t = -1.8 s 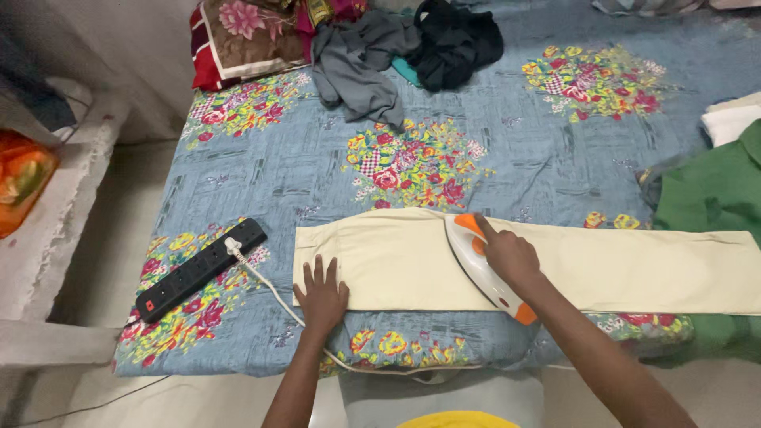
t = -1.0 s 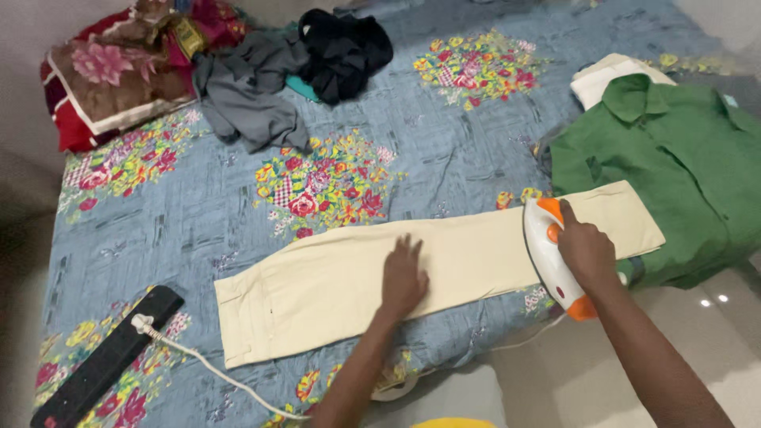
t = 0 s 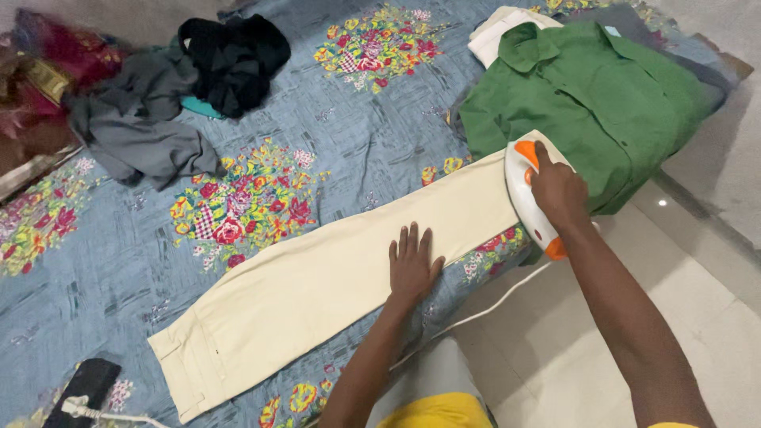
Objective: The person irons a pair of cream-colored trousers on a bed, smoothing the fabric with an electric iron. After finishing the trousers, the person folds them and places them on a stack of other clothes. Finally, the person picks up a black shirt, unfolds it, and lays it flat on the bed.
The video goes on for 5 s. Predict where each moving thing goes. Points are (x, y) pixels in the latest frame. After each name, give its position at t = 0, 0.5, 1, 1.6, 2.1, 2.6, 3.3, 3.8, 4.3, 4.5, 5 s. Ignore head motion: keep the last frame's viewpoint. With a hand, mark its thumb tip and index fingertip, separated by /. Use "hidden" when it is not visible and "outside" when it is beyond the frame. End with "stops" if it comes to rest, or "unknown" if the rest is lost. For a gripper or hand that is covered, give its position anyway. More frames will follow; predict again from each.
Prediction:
white and orange electric iron: (531, 195) (539, 182) (408, 258) (281, 295) (373, 253) (467, 203) (573, 201) (485, 212) (338, 287) (309, 308) (371, 259)
left hand: (441, 259)/(426, 230) (419, 274)/(397, 242) (316, 307)/(290, 286) (224, 335)/(192, 322) (225, 336)/(193, 321) (261, 321)/(232, 297) (452, 278)/(439, 244) (371, 297)/(361, 267) (232, 341)/(207, 322) (231, 343)/(206, 323) (240, 342)/(213, 319)
right hand: (535, 173)/(542, 142) (544, 155)/(551, 126) (390, 246)/(377, 220) (268, 286)/(242, 269) (365, 231)/(350, 205) (467, 179)/(466, 149) (585, 179)/(609, 154) (483, 201)/(483, 172) (327, 298)/(307, 279) (300, 313)/(277, 302) (357, 235)/(358, 210)

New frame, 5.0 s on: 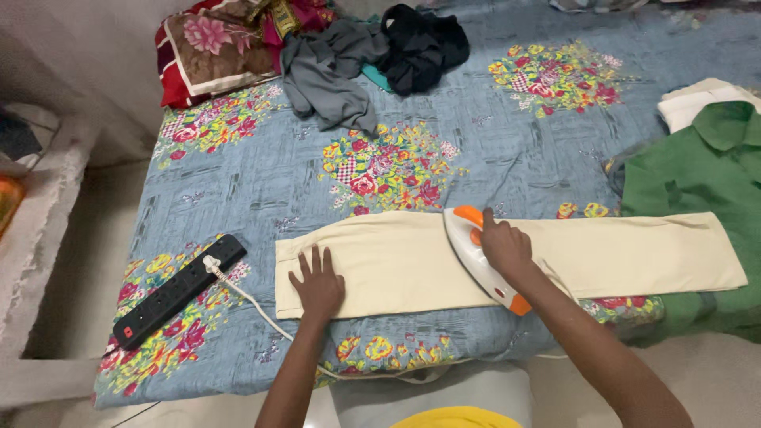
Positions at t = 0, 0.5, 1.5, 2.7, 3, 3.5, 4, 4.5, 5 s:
white and orange electric iron: (483, 258) (634, 267) (704, 278) (527, 256) (467, 253) (427, 249) (378, 277) (370, 268) (433, 257)
left hand: (339, 276)/(327, 247) (474, 276)/(474, 246) (613, 307)/(610, 267) (353, 267)/(339, 240) (357, 266)/(340, 240) (323, 261)/(301, 241) (298, 263)/(289, 245) stops
right hand: (481, 232)/(490, 211) (650, 243)/(667, 239) (717, 261)/(750, 240) (517, 237)/(521, 207) (460, 232)/(462, 206) (422, 232)/(419, 204) (371, 261)/(358, 232) (369, 250)/(354, 224) (438, 237)/(429, 208)

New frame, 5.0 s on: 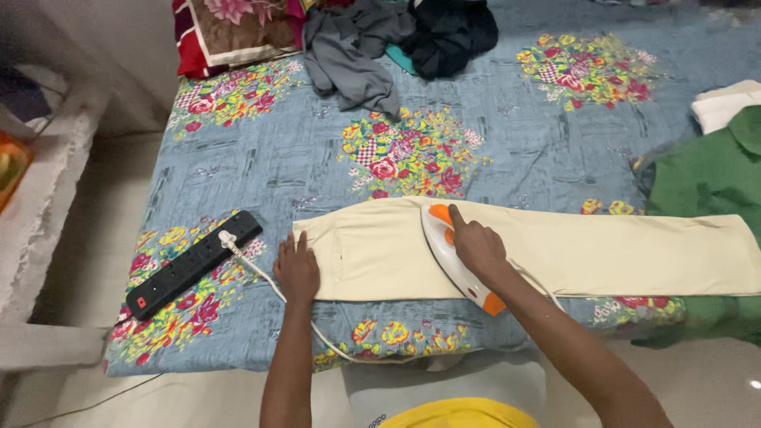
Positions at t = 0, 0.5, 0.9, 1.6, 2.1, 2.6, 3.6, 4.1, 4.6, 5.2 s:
white and orange electric iron: (458, 256) (578, 275) (635, 305) outside outside (700, 261) (646, 200) stops
cream trousers: (523, 252) (523, 252) (523, 252) (523, 252) (538, 267) (428, 260) (419, 255) (461, 256) (453, 246) (562, 180)
left hand: (311, 251)/(303, 232) (314, 253)/(306, 233) (473, 260)/(469, 232) (659, 319)/(669, 294) (684, 289)/(696, 282) (400, 237)/(406, 227) (434, 260)/(432, 260) (395, 265)/(371, 246) (319, 255)/(296, 263) (334, 189)/(309, 176)
right hand: (462, 236)/(455, 205) (583, 250)/(597, 222) (653, 284)/(664, 255) outside outside (678, 283)/(699, 277) (517, 267)/(484, 266) (555, 228)/(585, 208) (562, 157)/(585, 124) outside

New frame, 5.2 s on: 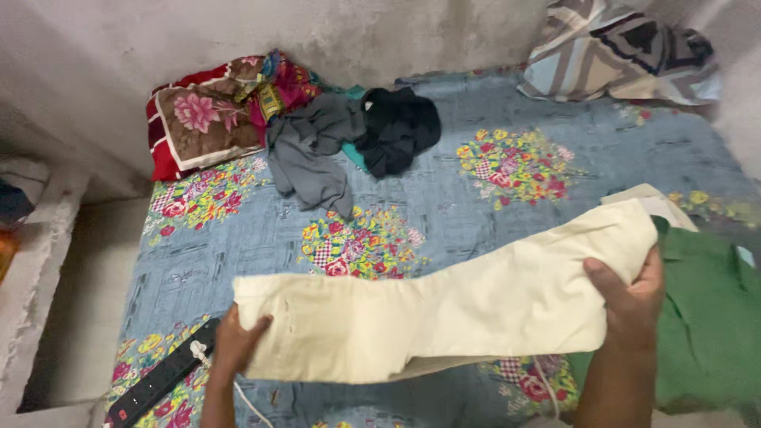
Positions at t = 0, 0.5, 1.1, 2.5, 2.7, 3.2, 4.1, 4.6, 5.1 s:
cream trousers: (440, 315) (617, 235) outside (704, 325) (682, 316) (684, 294) (646, 294) stops
left hand: (269, 315)/(252, 302) (353, 116)/(333, 78) (663, 125)/(665, 82) (669, 243)/(656, 220) (650, 240)/(639, 218) (652, 288)/(644, 253) (636, 307)/(627, 285) (579, 228)/(573, 209) (462, 218)/(461, 199)
right hand: (590, 260)/(621, 220) outside outside outside outside (672, 329)/(669, 297) (660, 314)/(650, 287) (594, 230)/(587, 208) (474, 220)/(467, 193)

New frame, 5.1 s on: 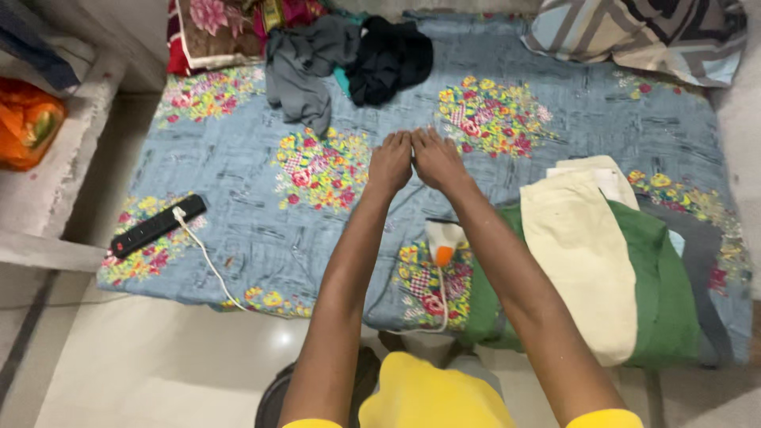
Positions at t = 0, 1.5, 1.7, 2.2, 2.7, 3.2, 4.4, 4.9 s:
black shirt: (388, 59) (388, 59) (388, 59) (352, 71) (315, 192) (328, 205) (321, 243) (310, 234)
left hand: (405, 155)/(408, 137) (337, 144)/(334, 125) (342, 162)/(339, 137) (334, 154)/(331, 140) (307, 212)/(307, 205) (323, 243)/(323, 236) (313, 224)/(301, 201) (265, 181)/(266, 175)
right hand: (414, 158)/(414, 133) (346, 123)/(347, 114) (364, 90)/(372, 83) (367, 120)/(366, 129) (345, 206)/(350, 215) (347, 213)/(358, 193) (360, 224)/(376, 210) (372, 208)/(377, 205)

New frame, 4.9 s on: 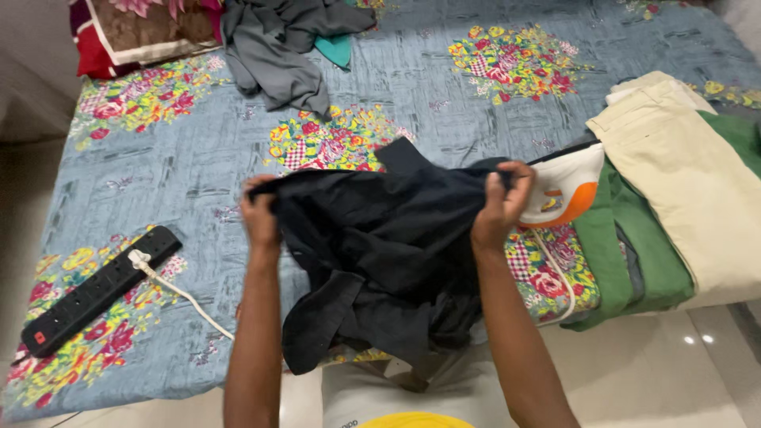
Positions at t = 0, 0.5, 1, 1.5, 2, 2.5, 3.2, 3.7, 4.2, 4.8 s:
black shirt: (383, 250) (357, 238) (366, 282) (353, 264) (363, 263) (366, 265) (363, 268) (369, 255) (376, 272) (385, 266)
left hand: (272, 193)/(273, 182) (213, 168)/(209, 169) (307, 245)/(307, 234) (254, 227)/(244, 220) (248, 232)/(225, 211) (275, 259)/(267, 244) (255, 220)/(243, 217) (289, 218)/(270, 217) (296, 224)/(299, 206) (270, 121)/(265, 108)
right hand: (491, 178)/(499, 171) (470, 188)/(467, 188) (407, 238)/(405, 221) (408, 187)/(412, 183) (433, 184)/(442, 172) (440, 185)/(442, 175) (426, 207)/(425, 190) (407, 188)/(418, 179) (417, 225)/(420, 192) (501, 287)/(507, 283)

